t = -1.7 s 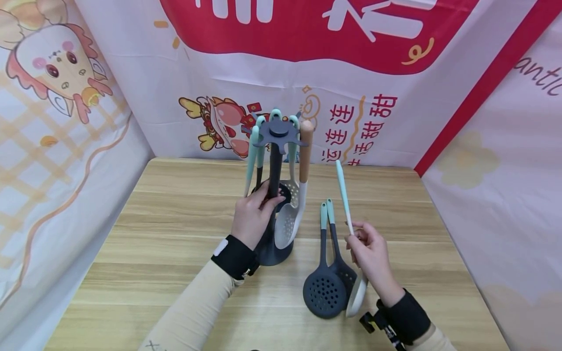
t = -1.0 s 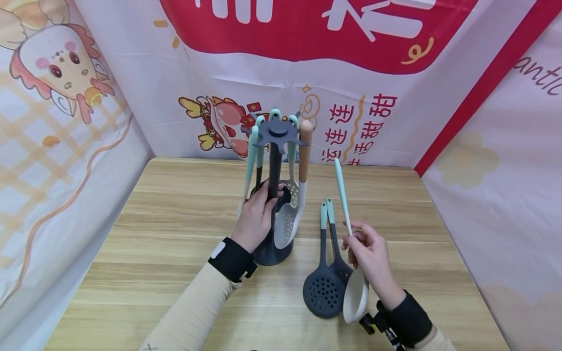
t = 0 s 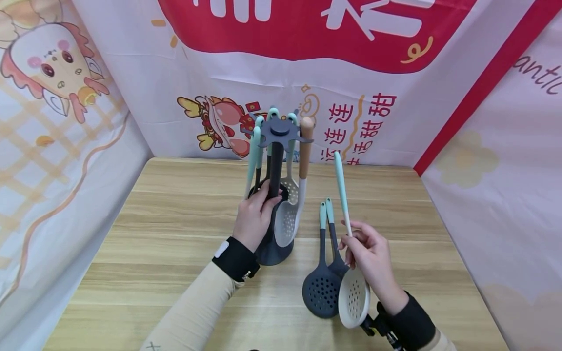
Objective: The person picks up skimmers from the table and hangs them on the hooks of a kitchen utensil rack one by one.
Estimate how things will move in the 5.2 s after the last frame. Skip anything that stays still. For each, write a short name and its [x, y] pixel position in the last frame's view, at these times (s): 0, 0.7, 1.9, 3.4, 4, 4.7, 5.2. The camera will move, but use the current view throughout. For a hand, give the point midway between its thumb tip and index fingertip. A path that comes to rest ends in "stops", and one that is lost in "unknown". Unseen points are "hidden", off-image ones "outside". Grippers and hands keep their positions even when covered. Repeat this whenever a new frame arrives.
white skimmer with mint handle: [350, 244] [351, 238] [349, 234] [340, 219] [338, 217] [334, 217] [326, 217]
right hand: [338, 227] [338, 224] [335, 223] [329, 221] [327, 220] [323, 218] [317, 219]

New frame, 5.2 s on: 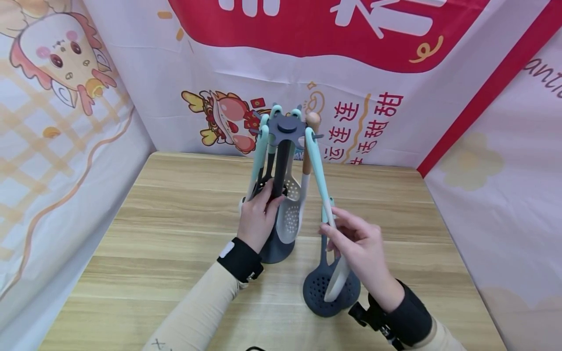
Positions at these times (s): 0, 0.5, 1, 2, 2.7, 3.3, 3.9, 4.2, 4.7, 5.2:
white skimmer with mint handle: [330, 216] [324, 214] [315, 210] [313, 197] [309, 196] stops
right hand: [321, 219] [314, 217] [306, 216] [307, 208] [303, 208] [304, 210] [318, 214] [324, 215] [330, 219] [334, 228]

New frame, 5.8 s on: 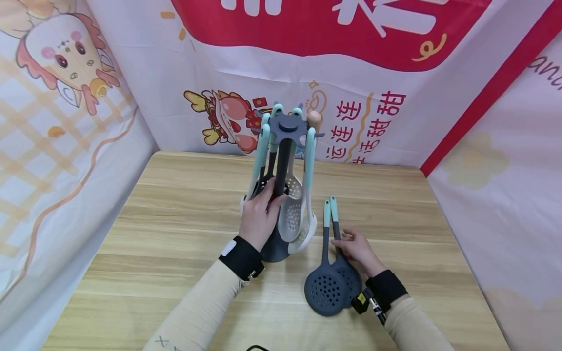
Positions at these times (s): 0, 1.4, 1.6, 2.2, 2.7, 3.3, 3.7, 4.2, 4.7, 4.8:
dark gray skimmer with mint handle: [339, 250] [345, 245] [348, 244] [356, 240] [361, 234] [362, 225] [362, 222] [361, 222] stops
right hand: [334, 235] [338, 234] [342, 232] [350, 227] [354, 223] [356, 218] [355, 216] [351, 214] stops

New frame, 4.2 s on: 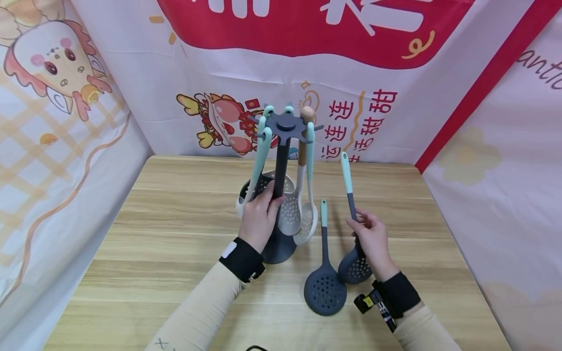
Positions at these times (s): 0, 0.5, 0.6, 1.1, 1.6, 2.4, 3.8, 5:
dark gray skimmer with mint handle: [355, 220] [352, 219] [352, 218] [350, 218] [349, 218] [347, 220] [342, 227] [337, 227]
right hand: [347, 213] [344, 213] [344, 213] [342, 212] [340, 210] [338, 209] [331, 217] [327, 223]

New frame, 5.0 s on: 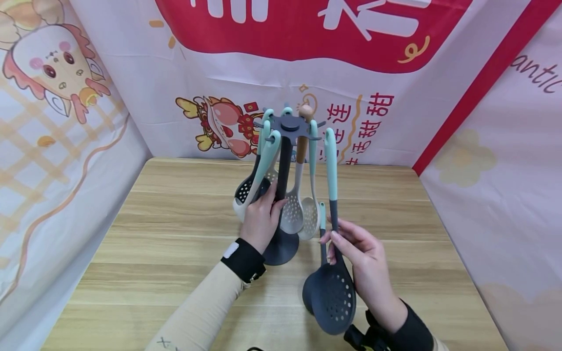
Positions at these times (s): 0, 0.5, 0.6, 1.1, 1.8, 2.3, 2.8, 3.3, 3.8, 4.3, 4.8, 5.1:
dark gray skimmer with mint handle: [335, 229] [332, 224] [331, 223] [330, 219] [327, 216] [324, 214] [319, 212] [317, 208] [317, 203] [315, 199] stops
right hand: [325, 225] [322, 226] [322, 226] [322, 225] [319, 224] [316, 223] [313, 221] [310, 217] [310, 212] [308, 207] stops

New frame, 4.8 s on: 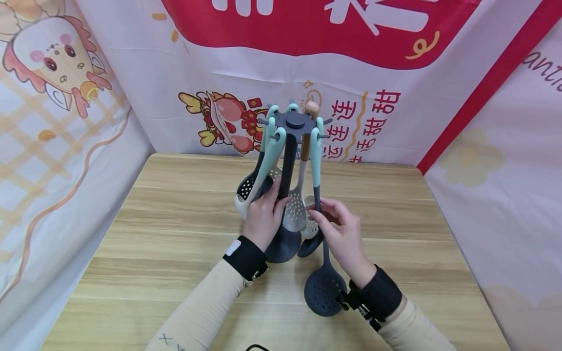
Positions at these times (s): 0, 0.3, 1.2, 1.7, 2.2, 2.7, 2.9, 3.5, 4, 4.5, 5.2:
right hand: [309, 205] [307, 205] [306, 206] [325, 206] [328, 216] [327, 226] [327, 229] [325, 237] [325, 241] [324, 242] [321, 243]

